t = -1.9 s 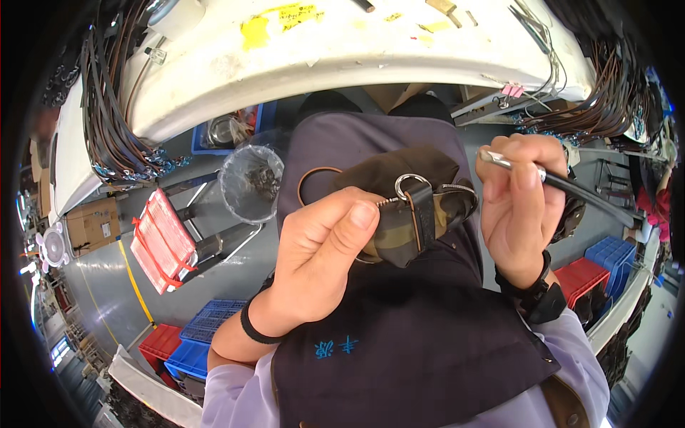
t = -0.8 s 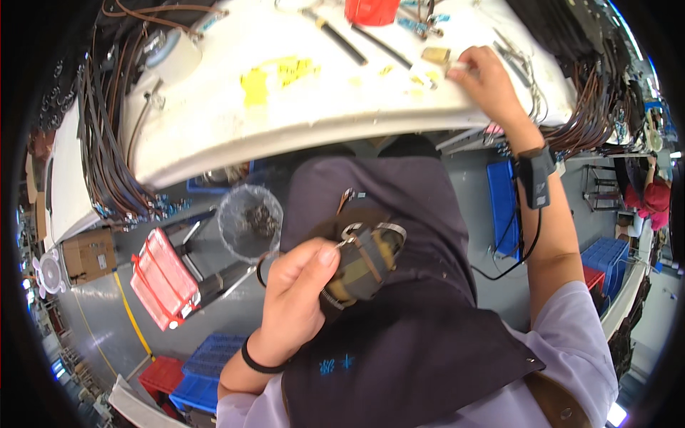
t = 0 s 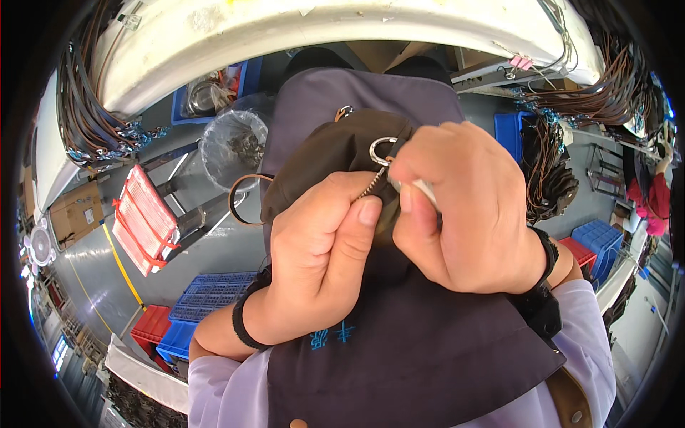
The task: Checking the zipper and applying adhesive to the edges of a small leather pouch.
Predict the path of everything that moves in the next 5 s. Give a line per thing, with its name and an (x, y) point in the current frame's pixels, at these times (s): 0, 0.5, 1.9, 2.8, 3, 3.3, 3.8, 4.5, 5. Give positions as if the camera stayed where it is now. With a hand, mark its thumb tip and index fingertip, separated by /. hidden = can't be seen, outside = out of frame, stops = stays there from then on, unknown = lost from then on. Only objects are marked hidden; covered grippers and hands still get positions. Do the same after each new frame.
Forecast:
olive camouflage zipper pouch with strap: (342, 160) (338, 172) (362, 186) (361, 193) (363, 202) (366, 197) (366, 204) (369, 212) (367, 210)
off-white rubber cleaning block: (420, 188) (414, 179) (427, 226) (407, 220) (447, 199) (457, 242) (476, 226) (458, 240) (448, 248)
left hand: (368, 200)/(383, 188) (368, 207)/(377, 192) (385, 226)/(400, 221) (394, 238)/(407, 235) (415, 252)/(422, 250) (408, 246)/(415, 251) (414, 255)/(422, 255) (410, 264)/(415, 268) (416, 263)/(419, 264)
right hand: (420, 187)/(402, 164) (389, 176)/(396, 150) (432, 236)/(434, 224) (419, 239)/(411, 235) (446, 204)/(453, 174) (444, 238)/(455, 224) (429, 233)/(425, 233) (436, 250)/(435, 252) (430, 241)/(433, 249)

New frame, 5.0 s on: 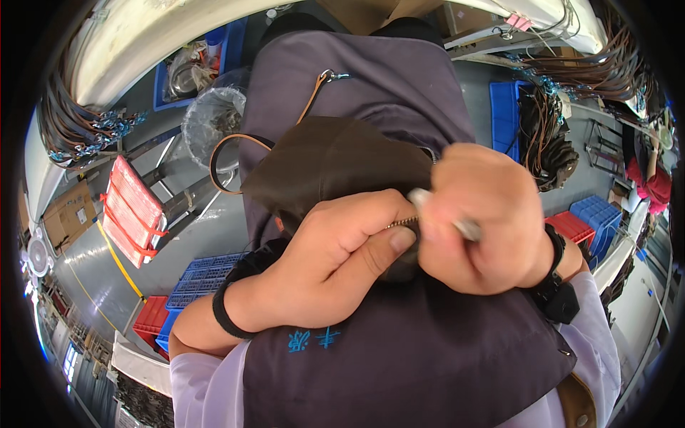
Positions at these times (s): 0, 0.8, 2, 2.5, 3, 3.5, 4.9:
olive camouflage zipper pouch with strap: (342, 171) (339, 165) (344, 161) (338, 161) (348, 157) stops
off-white rubber cleaning block: (444, 214) (472, 199) (465, 179) (422, 176) (459, 158) (450, 160) hidden
left hand: (406, 234)/(410, 235) (401, 216)/(409, 228) (407, 218)/(418, 226) (407, 211)/(424, 216) (413, 230)/(404, 240) (407, 235)/(395, 242) (406, 231)/(399, 234)
right hand: (422, 206)/(426, 215) (466, 195)/(489, 165) (459, 186)/(469, 149) (406, 186)/(405, 175) (459, 162)/(462, 125) (453, 167)/(454, 126) unknown

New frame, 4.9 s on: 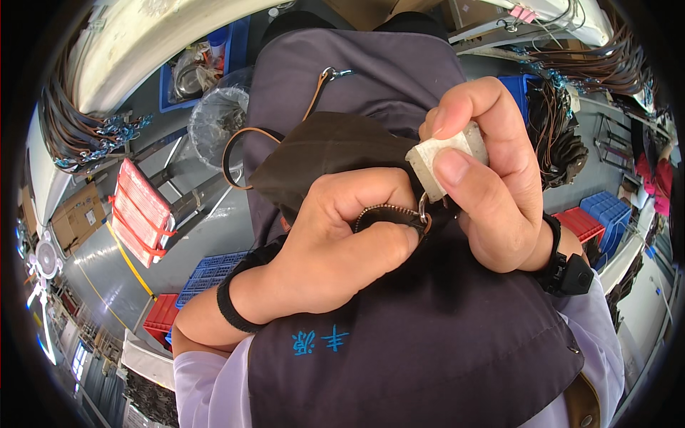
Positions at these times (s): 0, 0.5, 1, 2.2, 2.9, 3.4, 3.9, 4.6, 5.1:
olive camouflage zipper pouch with strap: (342, 160) (343, 159) (347, 151) (333, 136) (325, 121) (315, 116) (317, 120) (333, 127) (343, 131)
black-handled glue brush: hidden hidden hidden hidden hidden hidden hidden (563, 203) (577, 148)
off-white rubber cleaning block: hidden (446, 158) (458, 146) outside outside outside hidden hidden hidden
left hand: (406, 236)/(399, 238) (404, 237)/(397, 241) (404, 228)/(410, 227) (380, 193)/(384, 190) (368, 166)/(370, 163) (366, 163)/(368, 157) (373, 161)/(379, 155) (396, 173)/(410, 170) (393, 174)/(410, 173)

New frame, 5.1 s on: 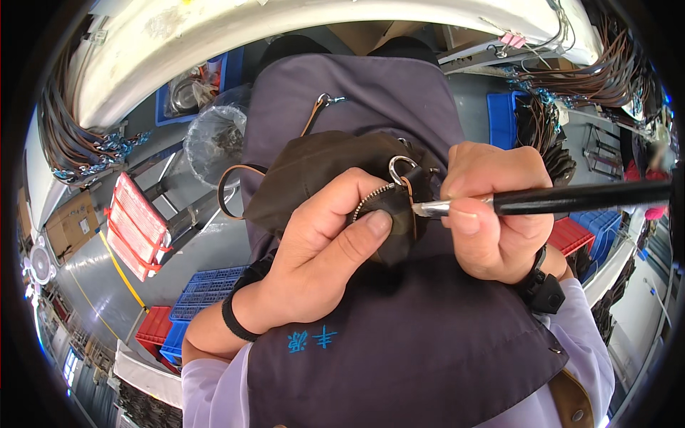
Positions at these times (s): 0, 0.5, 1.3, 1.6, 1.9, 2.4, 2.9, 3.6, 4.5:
olive camouflage zipper pouch with strap: (342, 177) (333, 178) (345, 177) (342, 174) (332, 175) (333, 171) (335, 181) (348, 181) (370, 201)
black-handled glue brush: (546, 200) (534, 208) outside outside outside hidden hidden hidden hidden
off-white rubber cleaning block: hidden hidden hidden hidden outside (421, 203) (419, 204) (448, 218) hidden
left hand: (386, 217)/(400, 214) (381, 220)/(398, 208) (366, 212)/(384, 210) (366, 204)/(384, 203) (371, 203)/(389, 201) (380, 205)/(397, 200) (393, 220)/(408, 209) (399, 223)/(412, 220) (395, 241)/(412, 244)
right hand: (435, 209)/(450, 190) (409, 194)/(424, 191) outside outside outside (399, 197)/(402, 177) (407, 197)/(413, 186) (428, 219)/(434, 198) outside

